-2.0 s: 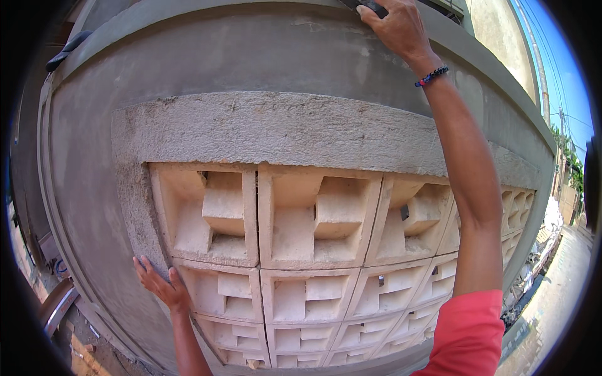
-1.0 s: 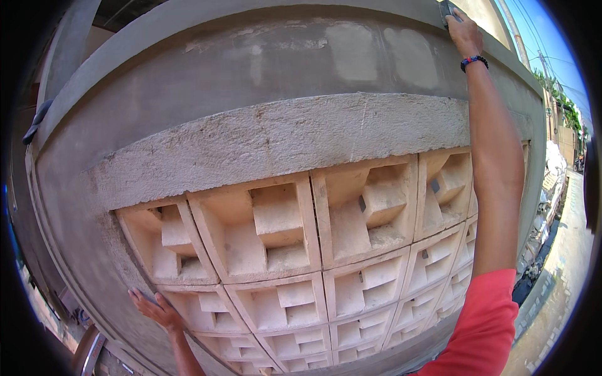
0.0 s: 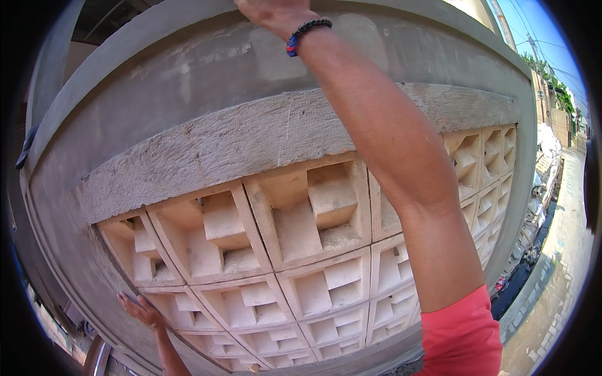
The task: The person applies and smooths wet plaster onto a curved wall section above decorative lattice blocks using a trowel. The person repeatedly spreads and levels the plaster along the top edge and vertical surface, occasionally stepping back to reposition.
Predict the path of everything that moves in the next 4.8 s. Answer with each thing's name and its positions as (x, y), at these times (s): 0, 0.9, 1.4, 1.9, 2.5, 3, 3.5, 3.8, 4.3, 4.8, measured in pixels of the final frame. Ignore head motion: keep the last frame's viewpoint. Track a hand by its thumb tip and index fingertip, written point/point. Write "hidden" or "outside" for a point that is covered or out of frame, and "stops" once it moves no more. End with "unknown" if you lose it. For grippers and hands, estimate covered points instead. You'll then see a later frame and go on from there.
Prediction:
small dark rectangular plastering float: hidden (488, 338) outside hidden outside (503, 160) (462, 15) (479, 21) (465, 22) (474, 25)
left hand: (138, 295)/(121, 291) (136, 292)/(119, 288) (131, 282)/(112, 280) (135, 284)/(115, 283) (145, 300)/(117, 293) (380, 152)/(368, 101) (375, 108)/(349, 60) (382, 106)/(355, 60) (377, 110)/(350, 62) (375, 109)/(345, 64)
right hand: outside (491, 334)/(493, 335) outside outside outside (507, 173)/(511, 156) (465, 12)/outside (479, 25)/(478, 14) (472, 30)/(469, 14) (482, 36)/(480, 22)

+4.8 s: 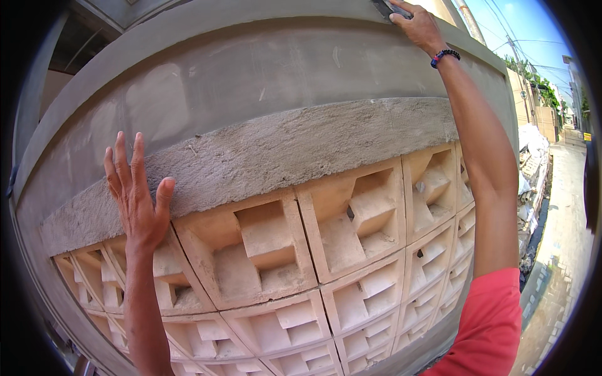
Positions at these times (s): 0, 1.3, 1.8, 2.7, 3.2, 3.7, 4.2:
small dark rectangular plastering float: (389, 8) outside (502, 77) outside outside outside outside
right hand: (402, 19)/(399, 2) (251, 12)/outside (502, 75)/(508, 75) outside outside outside outside/(347, 371)

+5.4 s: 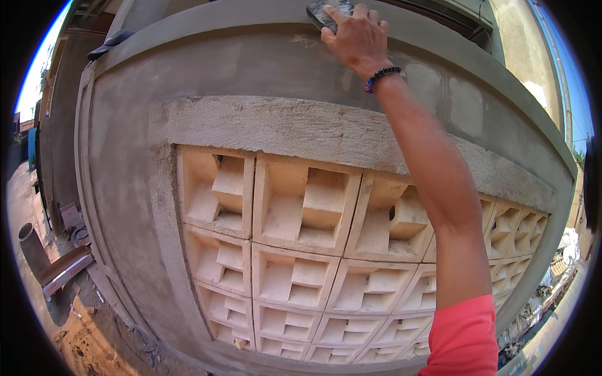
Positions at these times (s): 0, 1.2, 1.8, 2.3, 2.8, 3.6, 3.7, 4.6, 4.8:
small dark rectangular plastering float: (327, 14) (351, 5) (394, 6) (413, 16) (390, 17) (389, 10) (380, 13) outside outside
right hand: (339, 26)/(345, 9) (365, 19)/outside (398, 22)/(388, 1) (413, 30)/(402, 9) (408, 30)/(395, 10) (402, 25)/(389, 5) (397, 25)/(384, 4) (339, 10)/outside outside

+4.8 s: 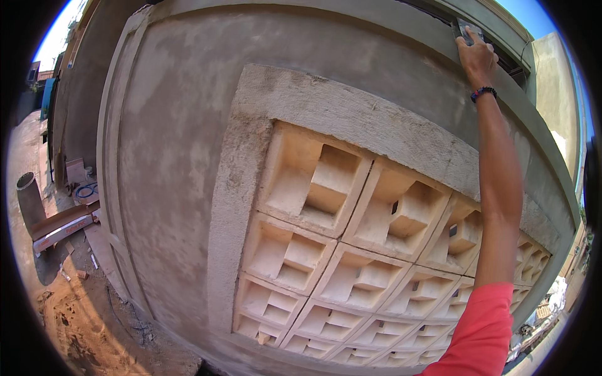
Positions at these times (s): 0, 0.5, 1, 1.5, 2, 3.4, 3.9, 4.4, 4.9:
small dark rectangular plastering float: (468, 33) (426, 10) (458, 40) (493, 65) (508, 70) outside outside outside outside
right hand: (460, 39)/(468, 27) (438, 24)/(441, 11) (467, 52)/(465, 34) (491, 77)/(489, 56) (504, 77)/(510, 67) (363, 3)/outside (385, 3)/outside (387, 0)/outside outside

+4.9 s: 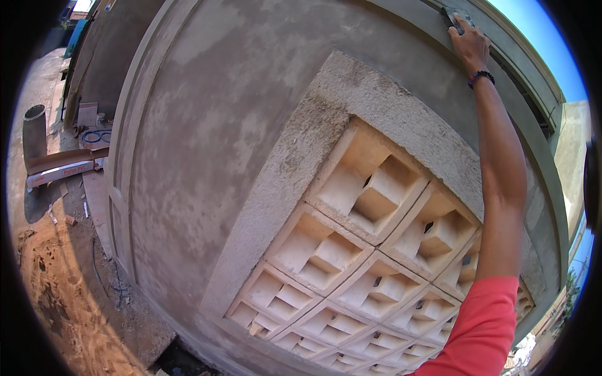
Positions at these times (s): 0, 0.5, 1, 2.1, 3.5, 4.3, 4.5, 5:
small dark rectangular plastering float: (456, 19) (437, 11) (418, 15) (387, 3) (462, 54) (522, 123) (559, 206) (535, 154)
left hand: (217, 369)/(212, 364) (217, 356)/(213, 351) (283, 224)/(259, 195) (290, 215)/(268, 187) (275, 209)/(251, 182) (266, 206)/(242, 178) (267, 204)/(247, 178) (255, 199)/(235, 174)
right hand: (453, 29)/(455, 13) (438, 20)/(438, 4) (431, 27)/(425, 6) (384, 3)/outside (465, 68)/(470, 56) (522, 132)/(529, 119) (557, 203)/(563, 201) (537, 161)/(544, 150)

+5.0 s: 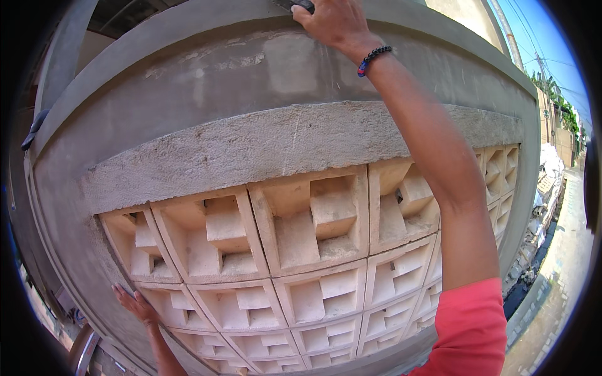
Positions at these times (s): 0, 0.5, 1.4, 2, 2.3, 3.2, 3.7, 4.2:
small dark rectangular plastering float: (294, 5) outside outside (100, 53) (97, 72) (104, 71) outside outside
left hand: (135, 291)/(116, 284) (133, 290)/(116, 282) (141, 290)/(120, 283) (148, 289)/(127, 282) stops
right hand: (307, 6)/outside outside outside (101, 62)/(102, 47) (104, 71)/(95, 61) (113, 73)/(113, 54) outside outside

